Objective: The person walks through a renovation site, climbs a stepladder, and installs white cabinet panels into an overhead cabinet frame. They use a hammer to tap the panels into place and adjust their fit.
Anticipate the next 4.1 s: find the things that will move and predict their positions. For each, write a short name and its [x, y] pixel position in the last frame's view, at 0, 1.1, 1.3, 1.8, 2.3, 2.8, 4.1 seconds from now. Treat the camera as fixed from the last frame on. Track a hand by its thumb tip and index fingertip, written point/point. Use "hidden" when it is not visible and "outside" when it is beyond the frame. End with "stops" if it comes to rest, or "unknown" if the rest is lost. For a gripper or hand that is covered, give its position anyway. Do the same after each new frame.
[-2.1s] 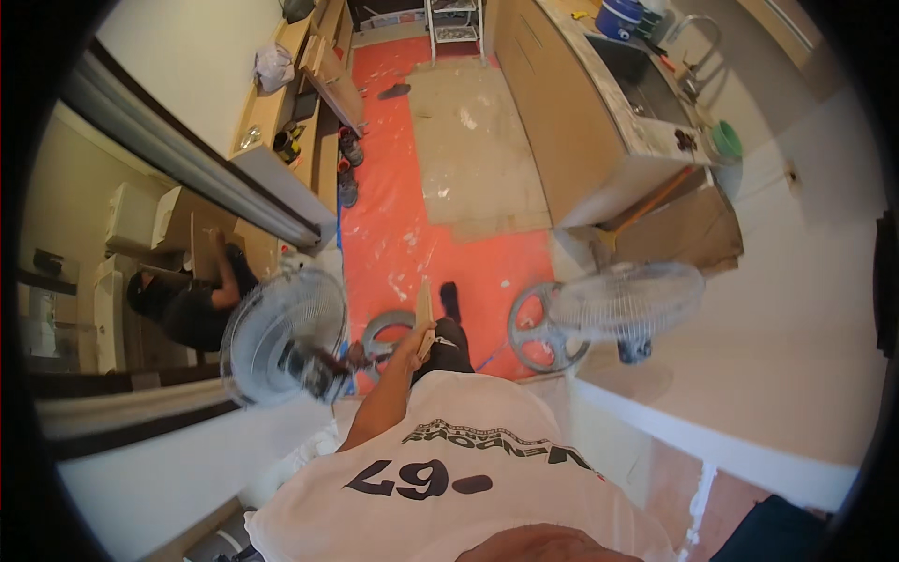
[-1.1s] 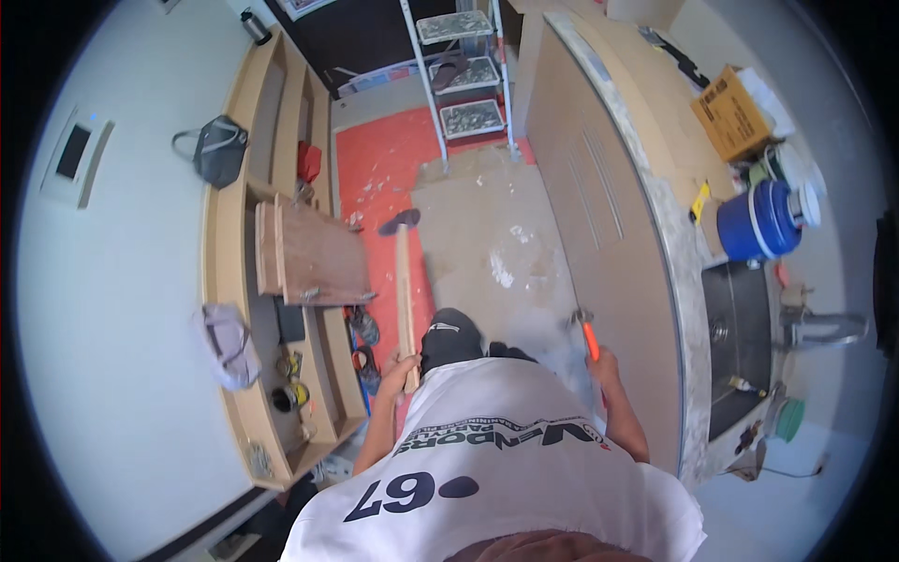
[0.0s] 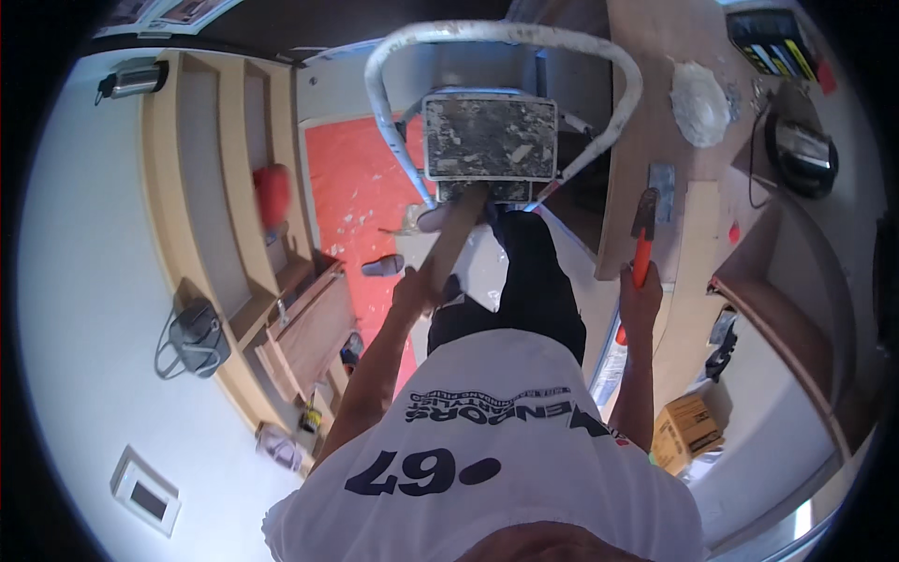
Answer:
light wooden plank: [449, 250] outside outside [579, 11] [536, 12] hidden hidden
orange-handled claw hammer: [642, 261] [624, 215] [609, 223] [858, 305] hidden hidden hidden
left hand: [441, 300]/[427, 260] [456, 82]/[427, 6] [500, 81]/[487, 13] [506, 75]/[507, 22] [453, 56]/[458, 5] unknown
right hand: [627, 266]/[633, 266] [615, 224]/[633, 217] [602, 233]/[621, 226] [856, 311]/[858, 315] unknown

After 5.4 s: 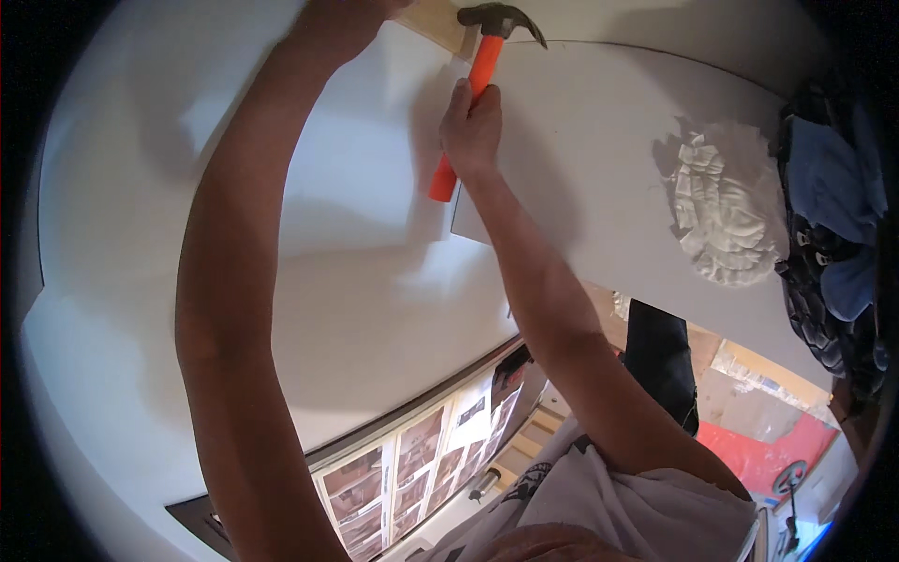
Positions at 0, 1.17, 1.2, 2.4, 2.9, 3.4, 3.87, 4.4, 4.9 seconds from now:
light wooden plank: [421, 17] [313, 22] [315, 27] [145, 179] [76, 234] [74, 216] [74, 206] [80, 225] [92, 219]
orange-handled claw hammer: [473, 91] [632, 205] [638, 201] [611, 191] [516, 149] [220, 12] outside outside [433, 5]
left hand: [392, 5]/outside [397, 58]/[401, 19] [391, 64]/[398, 26] [189, 133]/[185, 86] [95, 143]/[83, 129] [96, 135]/[79, 103] [99, 126]/[85, 94] [97, 132]/[82, 107] [128, 154]/[110, 115]
right hand: [469, 81]/[472, 98] [624, 199]/[613, 220] [627, 196]/[616, 216] [594, 199]/[599, 208] [498, 154]/[513, 168] unknown

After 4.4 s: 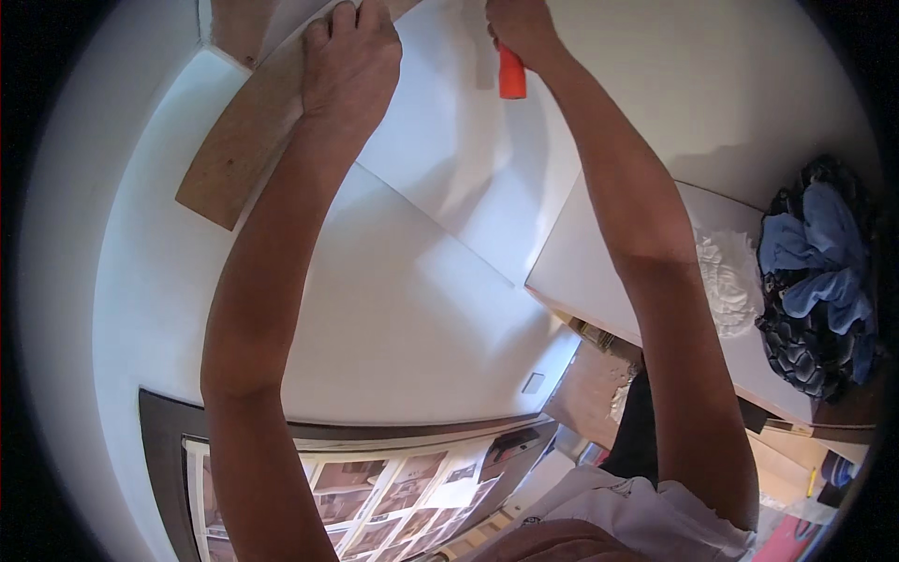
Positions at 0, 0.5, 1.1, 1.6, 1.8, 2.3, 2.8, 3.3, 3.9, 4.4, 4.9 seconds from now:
light wooden plank: [296, 70] [313, 76] [291, 70] [306, 51] [299, 61] [301, 62] [318, 72] [332, 82] [341, 89] [345, 105] [491, 103]
orange-handled claw hammer: [508, 28] [615, 113] [626, 173] [497, 10] [499, 25] [503, 20] [613, 83] [615, 91] [539, 39] [638, 162] [670, 256]
left hand: [379, 26]/outside [388, 64]/[398, 27] [361, 38]/outside [385, 23]/outside [385, 29]/[378, 10] [377, 28]/[381, 1] [389, 60]/[397, 29] [402, 65]/[410, 30] [418, 68]/[416, 41] [428, 82]/[433, 55] [516, 146]/[527, 138]
right hand: outside [600, 94]/[601, 118] [614, 163]/[614, 182] outside outside/[494, 2] outside/[497, 2] [594, 64]/[599, 87] [601, 78]/[605, 102] [525, 13]/[528, 31] [624, 152]/[624, 172] [659, 248]/[656, 266]

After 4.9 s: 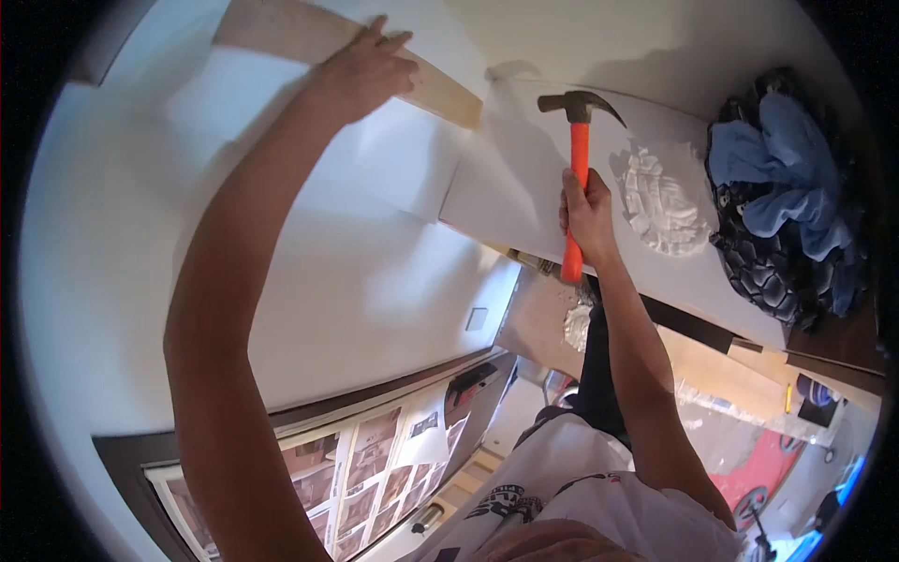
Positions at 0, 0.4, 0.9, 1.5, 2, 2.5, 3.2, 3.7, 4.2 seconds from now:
light wooden plank: [351, 53] [444, 48] [454, 51] [472, 95] [213, 50] [406, 137] [337, 172] [467, 426] [484, 463]
orange-handled claw hammer: [579, 180] [557, 155] [494, 118] [497, 169] [500, 193] [470, 224] [594, 382] [661, 475] [675, 468]
left hand: [384, 92]/[396, 81] [423, 29]/[420, 23] [436, 26]/[433, 13] [422, 61]/[430, 37] [379, 100]/[388, 79] [366, 129]/[390, 89] [330, 204]/[365, 164] [457, 450]/[462, 414] [491, 437]/[500, 448]
right hand: [564, 173]/[564, 192] [542, 151]/[540, 168] [482, 106]/[480, 123] [490, 152]/[487, 168] [488, 183]/[489, 201] [459, 210]/[459, 225] [588, 395]/[600, 379] [654, 475]/[658, 477] [669, 473]/[673, 467]

